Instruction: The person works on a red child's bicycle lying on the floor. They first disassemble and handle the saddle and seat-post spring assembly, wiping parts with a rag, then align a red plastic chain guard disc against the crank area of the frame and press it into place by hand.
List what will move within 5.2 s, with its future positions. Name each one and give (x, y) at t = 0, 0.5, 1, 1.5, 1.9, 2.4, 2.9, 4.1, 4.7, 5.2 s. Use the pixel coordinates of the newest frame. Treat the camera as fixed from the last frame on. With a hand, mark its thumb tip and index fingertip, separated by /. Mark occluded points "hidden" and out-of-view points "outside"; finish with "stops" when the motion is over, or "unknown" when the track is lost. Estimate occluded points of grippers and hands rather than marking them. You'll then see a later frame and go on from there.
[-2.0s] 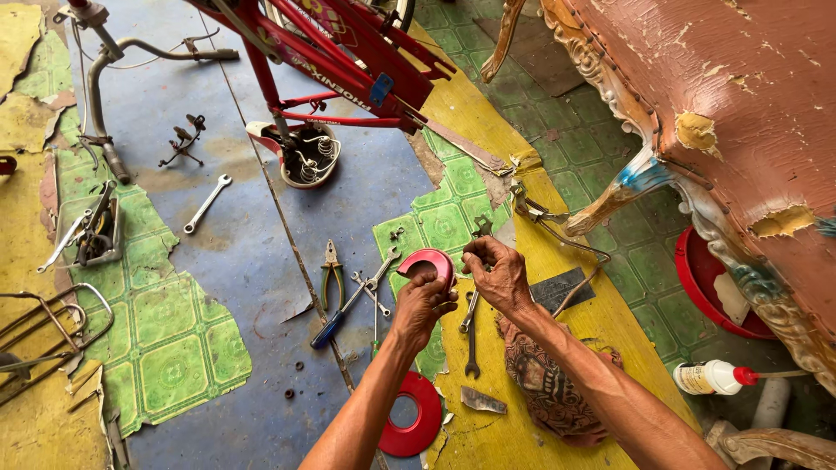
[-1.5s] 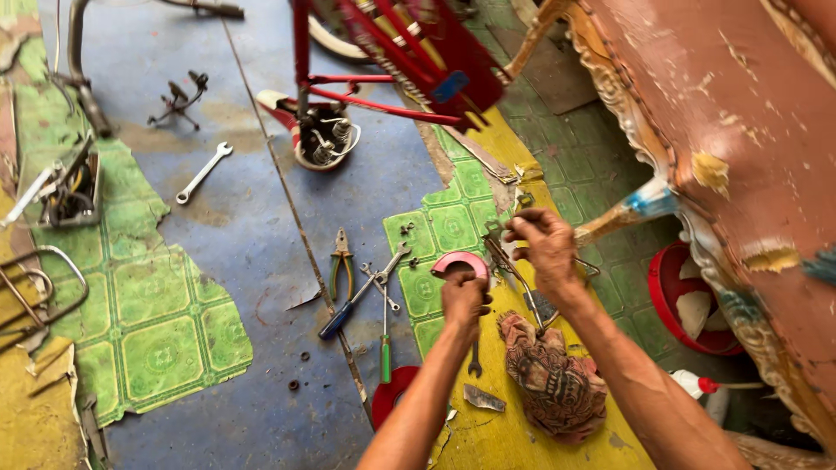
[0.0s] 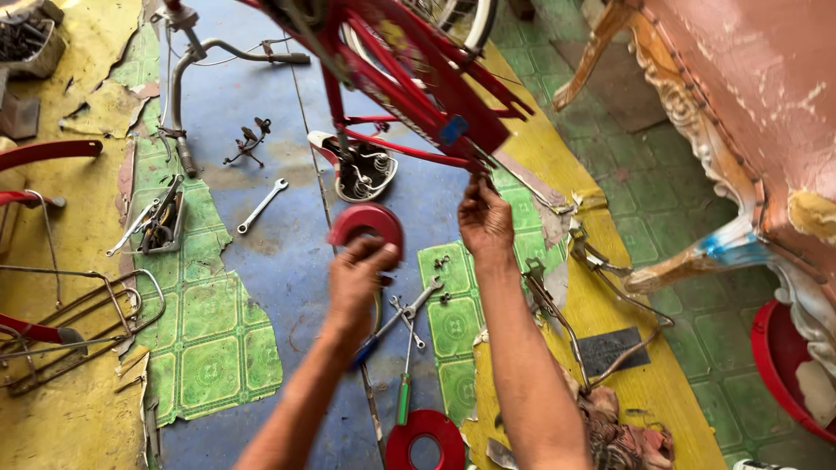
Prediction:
red C-shaped chain guard end cover: (368, 223) (353, 219) (354, 218) (347, 220) (352, 225) (368, 229) (369, 223) (364, 232) stops
left hand: (389, 247)/(388, 241) (367, 248)/(368, 244) (374, 252)/(376, 251) (368, 256)/(370, 254) (374, 260)/(376, 256) (393, 273)/(386, 260) (394, 273)/(388, 260) (385, 280)/(382, 268) stops
right hand: (482, 173)/(482, 167) (462, 176)/(462, 162) (466, 182)/(468, 174) (471, 186)/(470, 175) (475, 187)/(470, 174) (486, 185)/(478, 175) (485, 184)/(475, 175) (478, 178)/(474, 167) stops

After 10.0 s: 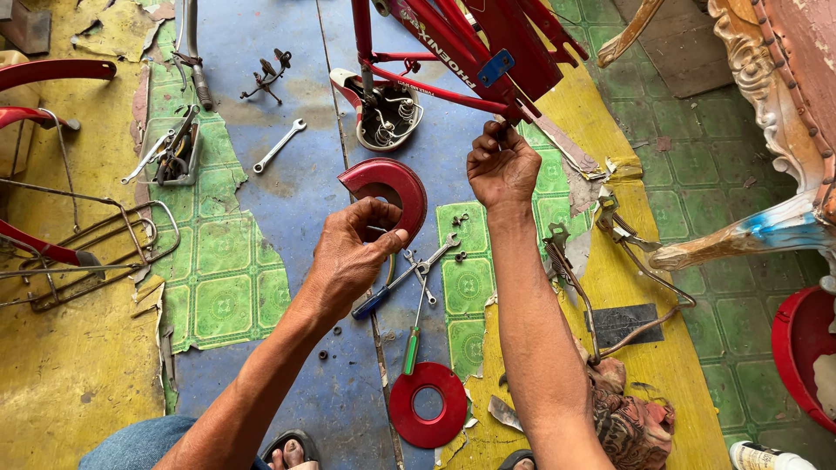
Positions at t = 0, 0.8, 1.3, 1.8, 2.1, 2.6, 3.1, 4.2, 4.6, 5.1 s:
red C-shaped chain guard end cover: (387, 180) (388, 180) (386, 181) (391, 252) (415, 273) (404, 287) stops
red ring-shaped chain guard disc: (427, 403) (427, 403) (427, 403) (427, 403) (424, 415) (493, 313) (371, 229) (205, 156) (217, 144) (183, 141)
left hand: (406, 235)/(402, 220) (410, 235)/(405, 220) (406, 235)/(403, 221) (388, 280)/(393, 269) (412, 289)/(419, 283) (453, 259)/(466, 271) (383, 193)/(375, 198) (276, 166)/(291, 169) (283, 160)/(298, 166) (272, 153)/(290, 158)
right hand: (507, 125)/(502, 119) (509, 126)/(503, 118) (508, 120)/(508, 125) (440, 405)/(441, 349) (445, 395)/(439, 351) (514, 309)/(505, 285) (497, 268)/(500, 257) (427, 252)/(425, 252) (423, 249)/(414, 245) (423, 248)/(419, 243)

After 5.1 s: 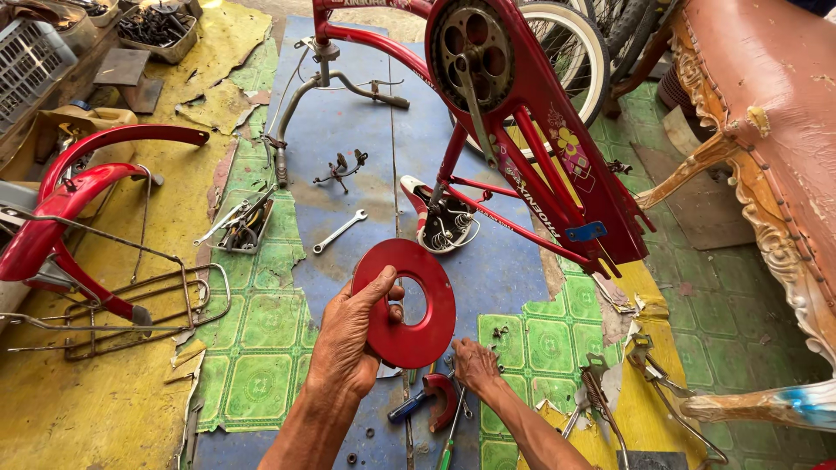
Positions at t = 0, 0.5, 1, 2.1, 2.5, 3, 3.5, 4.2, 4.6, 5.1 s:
red ring-shaped chain guard disc: (404, 303) (387, 303) (429, 314) (438, 318) (435, 318) (444, 321) stops
small silver wrench: hidden (470, 323) hidden (602, 280) (601, 270) (600, 269) (594, 267) (600, 275) (598, 274) (602, 268)
left hand: (384, 270)/(390, 272) (377, 265)/(381, 265) (407, 272)/(408, 272) (405, 265)/(407, 264) (402, 266)/(405, 262) (406, 268)/(407, 263) (405, 269)/(406, 264) stops
right hand: (456, 353)/(453, 347) (461, 321)/(467, 320) (557, 434)/(569, 430) (601, 295)/(608, 285) (594, 278)/(603, 250) (577, 276)/(580, 253) (565, 274)/(567, 254) (579, 277)/(582, 246) (581, 273)/(586, 250) (593, 263)/(598, 251)

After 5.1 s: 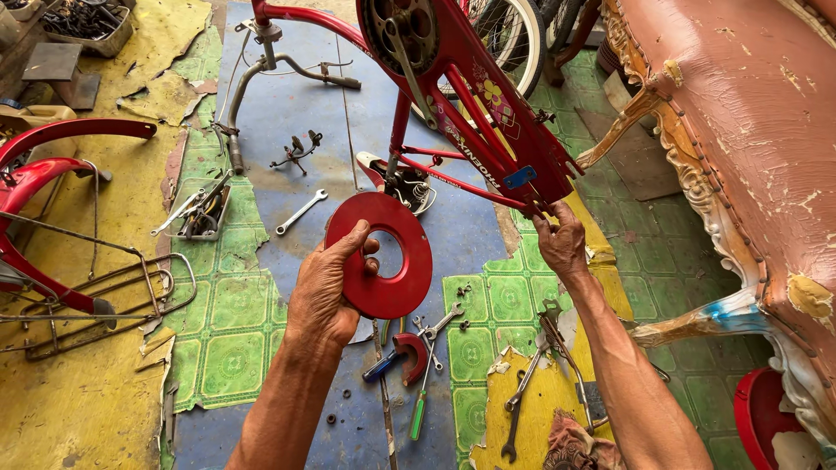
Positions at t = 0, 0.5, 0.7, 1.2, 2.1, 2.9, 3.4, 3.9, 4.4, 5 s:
red ring-shaped chain guard disc: (379, 255) (378, 255) (377, 254) (377, 254) (372, 254) (403, 281) (443, 272) (440, 283) (395, 280) (391, 259)
left hand: (358, 225)/(362, 224) (359, 225)/(362, 224) (358, 225)/(360, 224) (357, 223)/(361, 223) (352, 222)/(357, 220) (384, 238)/(385, 241) (469, 242)/(451, 240) (457, 256)/(448, 265) (427, 275)/(407, 272) (412, 254)/(404, 253)
right hand: (538, 215)/(541, 203) (527, 220)/(533, 204) (545, 217)/(549, 209) (554, 217)/(563, 208) (536, 221)/(549, 207) (425, 295)/(420, 280) (457, 311)/(455, 306) (452, 310)/(442, 310) (564, 451)/(576, 455) (524, 399)/(533, 392)

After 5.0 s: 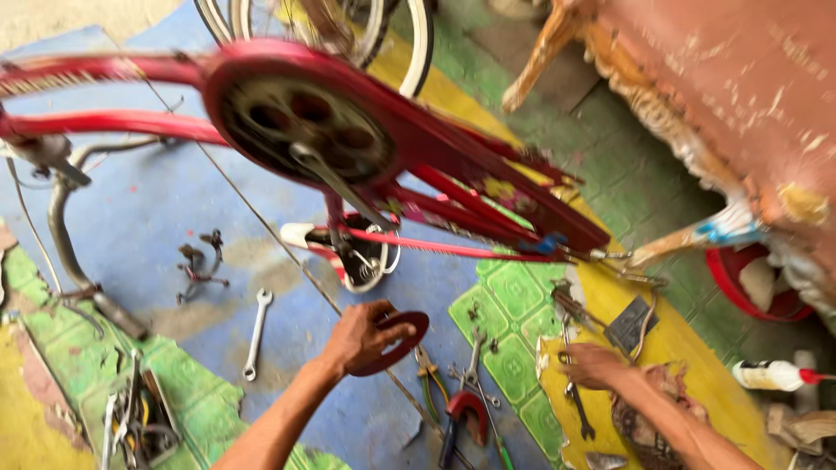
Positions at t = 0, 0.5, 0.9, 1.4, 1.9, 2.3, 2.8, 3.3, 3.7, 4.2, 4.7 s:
red ring-shaped chain guard disc: (389, 342) (380, 341) (277, 379) (357, 306) (376, 237) (385, 211) (384, 205) (376, 182) (373, 180) (347, 148) (341, 138)
left hand: (411, 328)/(395, 322) (403, 336)/(389, 325) (291, 363)/(272, 358) (391, 303)/(360, 292) (357, 253)/(338, 222) (343, 227)/(338, 211) (322, 204)/(307, 191) (324, 188)/(313, 181) (316, 181)/(313, 172) (289, 158)/(278, 150) (294, 159)/(287, 150)
right hand: (559, 369)/(559, 352) (472, 344)/(470, 311) (373, 356)/(357, 324) (375, 310)/(361, 291) (408, 257)/(395, 244) (414, 230)/(406, 213) (409, 221)/(400, 210) (385, 221)/(381, 202) (439, 204)/(450, 187) (416, 166)/(427, 163) (405, 146)/(417, 140)

